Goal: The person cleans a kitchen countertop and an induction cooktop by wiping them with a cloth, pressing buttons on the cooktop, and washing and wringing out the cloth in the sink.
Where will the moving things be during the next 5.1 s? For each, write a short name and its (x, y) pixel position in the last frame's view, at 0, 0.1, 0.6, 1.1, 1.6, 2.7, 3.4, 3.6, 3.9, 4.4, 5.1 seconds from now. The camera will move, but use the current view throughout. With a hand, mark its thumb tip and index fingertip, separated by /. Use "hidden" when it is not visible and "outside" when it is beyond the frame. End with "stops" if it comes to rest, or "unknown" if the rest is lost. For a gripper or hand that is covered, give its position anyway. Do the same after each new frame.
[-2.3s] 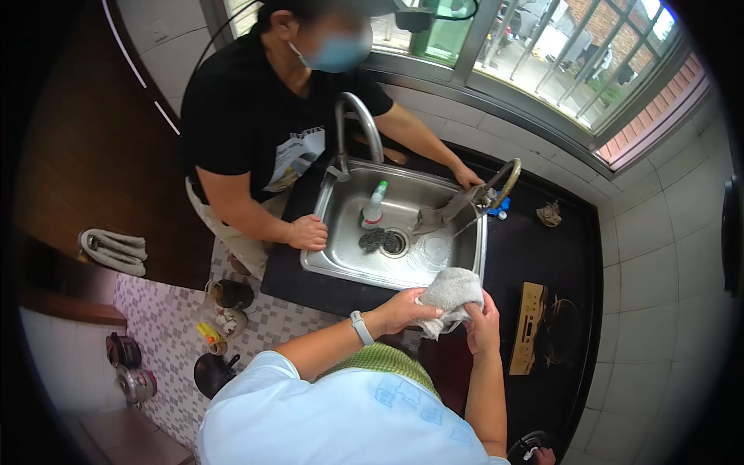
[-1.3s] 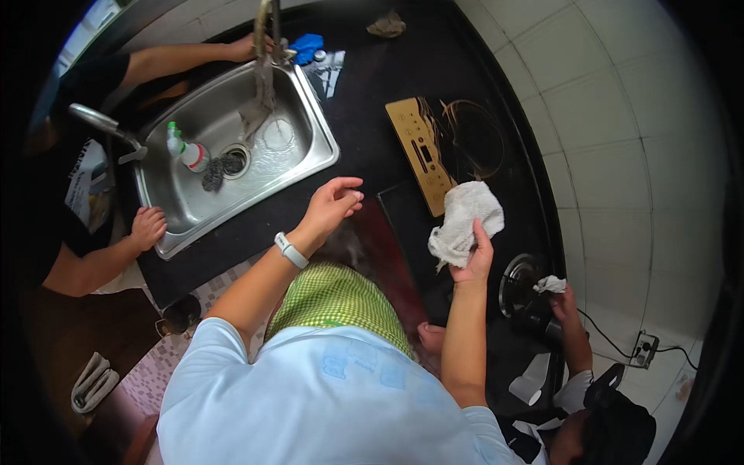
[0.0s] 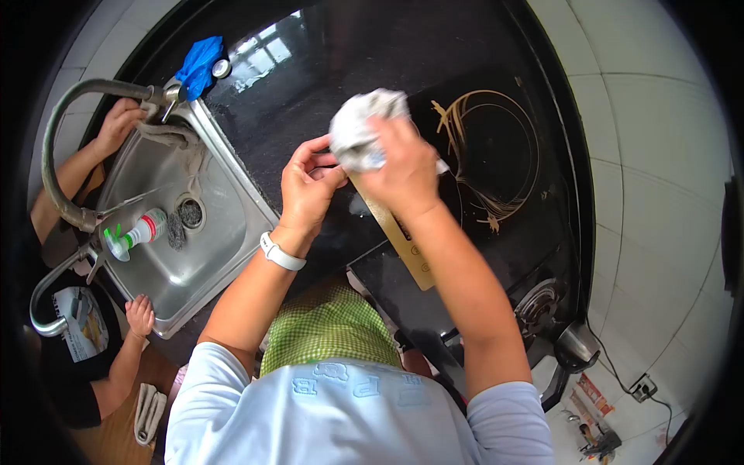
white cleaning cloth: (365, 126) (365, 154) (524, 146) (496, 210) (496, 216) (421, 274) (434, 279) (422, 282) (465, 253) (464, 267) (436, 268)
left hand: (349, 164)/(336, 134) (349, 162)/(335, 131) (354, 161)/(339, 132) (353, 159)/(337, 132) (355, 158)/(339, 132) (357, 154)/(334, 126) (388, 214)/(369, 209) stops
right hand: (368, 158)/(371, 119) (377, 186)/(373, 147) (511, 157)/(533, 140) (483, 222)/(506, 206) (482, 230)/(506, 215) (426, 291)/(425, 273) (435, 291)/(445, 279) (426, 293)/(431, 284) (459, 261)/(477, 249) (454, 270)/(475, 266) (432, 278)/(448, 264)

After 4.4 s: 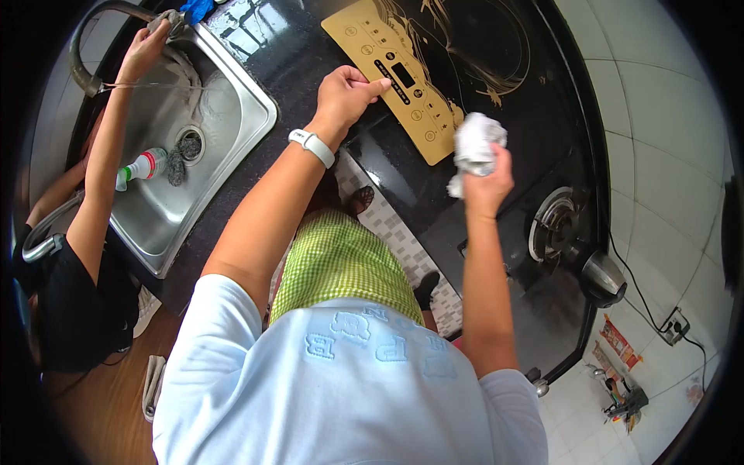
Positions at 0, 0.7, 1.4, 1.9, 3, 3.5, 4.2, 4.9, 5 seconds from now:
white cleaning cloth: (477, 144) (446, 139) (430, 166) (438, 131) (511, 18) (394, 22) (547, 70) outside (454, 31)
left hand: (391, 79)/(369, 79) (391, 77)/(368, 79) (390, 77)/(369, 80) (379, 84)/(367, 81) (332, 21)/(334, 15) (343, 25)/(339, 18) (348, 21)/(342, 17) stops
right hand: (467, 149)/(488, 141) (444, 153)/(459, 132) (422, 171)/(433, 149) (452, 142)/(461, 114) (514, 23)/(531, 11) (389, 55)/(386, 23) (544, 71)/(560, 60) (436, 10)/outside (436, 52)/(443, 19)

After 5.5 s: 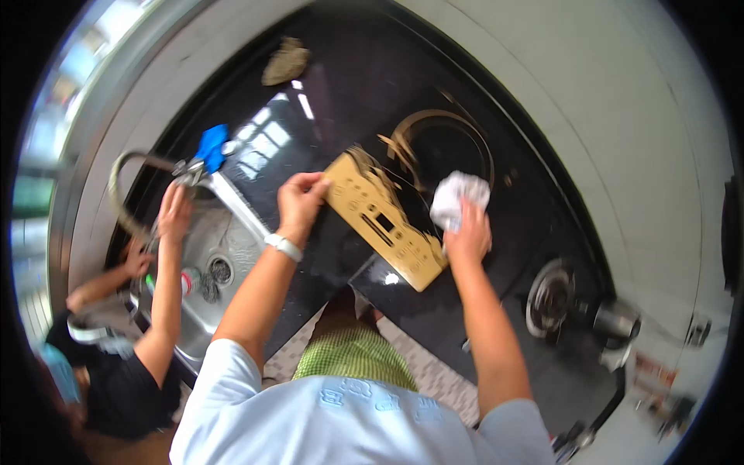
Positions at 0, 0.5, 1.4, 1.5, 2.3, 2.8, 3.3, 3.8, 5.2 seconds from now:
white cleaning cloth: (458, 199) (400, 276) (450, 311) (458, 312) (468, 244) (492, 184) (439, 275) (516, 143) (536, 192)
left hand: (314, 175)/(309, 171) (322, 292)/(305, 275) (349, 268)/(341, 250) (355, 231)/(347, 210) (396, 168)/(387, 136) (395, 170)/(383, 131) (404, 176)/(385, 132) (404, 174)/(388, 128) (403, 167)/(383, 124)
right hand: (456, 202)/(464, 173) (393, 278)/(386, 257) (462, 305)/(450, 294) (465, 310)/(456, 298) (456, 256)/(468, 245) (513, 161)/(514, 159) (426, 271)/(446, 271) (515, 154)/(526, 135) (535, 193)/(549, 182)

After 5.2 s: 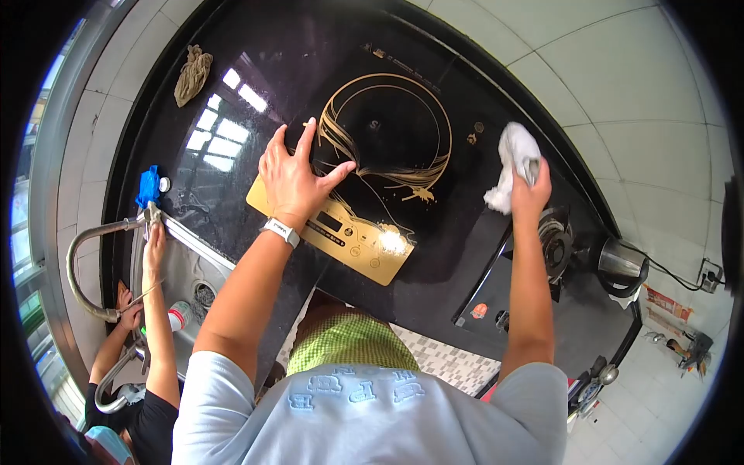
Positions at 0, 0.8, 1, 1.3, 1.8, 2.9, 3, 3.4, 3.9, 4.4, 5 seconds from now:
white cleaning cloth: (516, 160) (353, 276) (441, 209) (382, 278) (255, 314) (346, 260) (347, 266) (224, 209) (308, 243) (331, 114) (324, 167)
black and gold induction cooktop: (365, 166) (365, 166) (365, 166) (365, 166) (365, 166) (374, 157) (372, 159) (371, 167) (413, 192) stops
left hand: (347, 161)/(313, 118) (322, 148)/(306, 121) (259, 183)/(248, 166) (313, 301)/(326, 282) (226, 304)/(240, 285) (363, 263)/(334, 264) (361, 269)/(331, 266) (225, 214)/(211, 206) (315, 256)/(292, 230) (327, 123)/(314, 112) (327, 180)/(308, 156)
right hand: (514, 162)/(531, 148) (369, 285)/(358, 264) (447, 218)/(453, 200) (403, 254)/(367, 242) (391, 214)/(410, 186) (430, 174)/(447, 184) (428, 175)/(447, 183) (427, 178)/(444, 187) (473, 181)/(477, 188) (470, 181)/(479, 193) (473, 181)/(479, 197)

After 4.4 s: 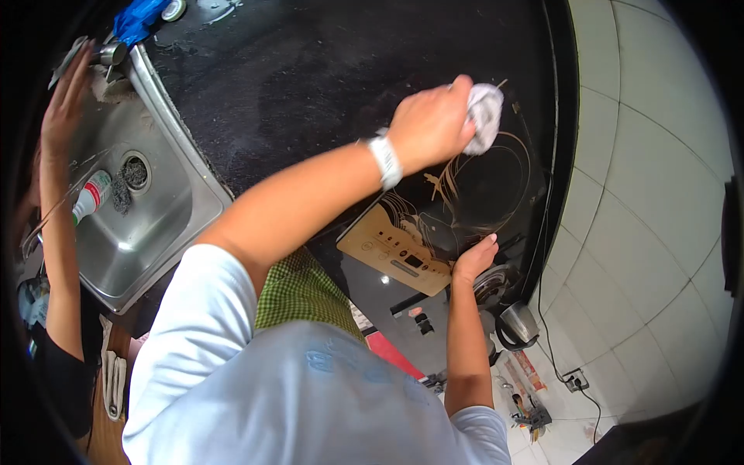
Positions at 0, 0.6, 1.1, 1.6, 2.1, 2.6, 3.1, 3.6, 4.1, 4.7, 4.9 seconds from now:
white cleaning cloth: (480, 116) (436, 161) (361, 215) (361, 210) (496, 123) (500, 127) (349, 257) (396, 313) (507, 243) (434, 198) (518, 174)
black and gold induction cooktop: (448, 207) (452, 203) (473, 202) (478, 209) (447, 205) (447, 200) (446, 192) (414, 174) (424, 216) stops
left hand: (468, 118)/(462, 91) (427, 175)/(428, 134) (346, 241)/(351, 201) (349, 238)/(355, 192) (483, 124)/(486, 93) (491, 133)/(500, 99) (349, 266)/(334, 248) (403, 321)/(382, 289) (351, 215)/(354, 191) (347, 172)/(359, 149) (353, 169)/(361, 147)
right hand: (495, 232)/(486, 237) (496, 233)/(484, 240) (496, 239)/(482, 230) (495, 240)/(484, 230) (495, 240)/(484, 242) (499, 241)/(483, 241) (504, 240)/(489, 231) (450, 254)/(432, 244) (500, 251)/(524, 234) (416, 211)/(422, 193) (511, 161)/(532, 149)

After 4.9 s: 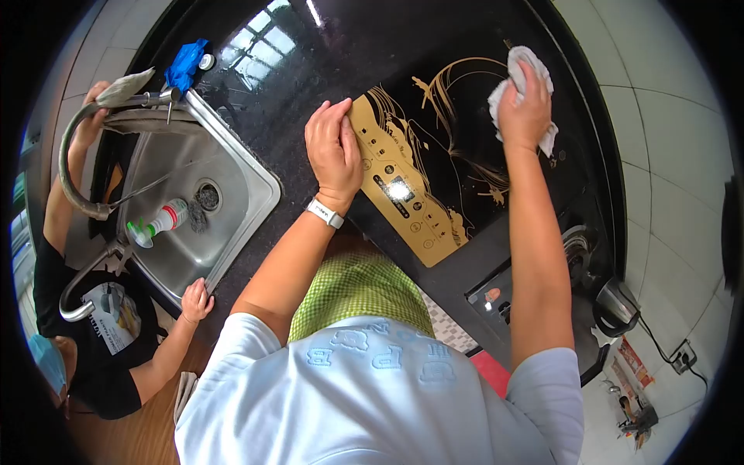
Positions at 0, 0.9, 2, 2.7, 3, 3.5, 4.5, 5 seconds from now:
white cleaning cloth: (523, 91) (485, 121) (353, 129) (509, 136) (363, 128) (479, 172) (536, 123) (566, 200)
left hand: (348, 116)/(349, 99) (331, 114)/(330, 94) (314, 124)/(321, 116) (314, 142)/(310, 123) (289, 141)/(283, 123) (410, 100)/(412, 80) (446, 186)/(451, 90) (445, 175)/(455, 97)
right hand: (511, 83)/(520, 60) (466, 129)/(470, 105) (353, 139)/(340, 123) (508, 128)/(518, 113) (366, 148)/(356, 128) (477, 197)/(479, 180) (536, 135)/(559, 108) (551, 196)/(566, 170)

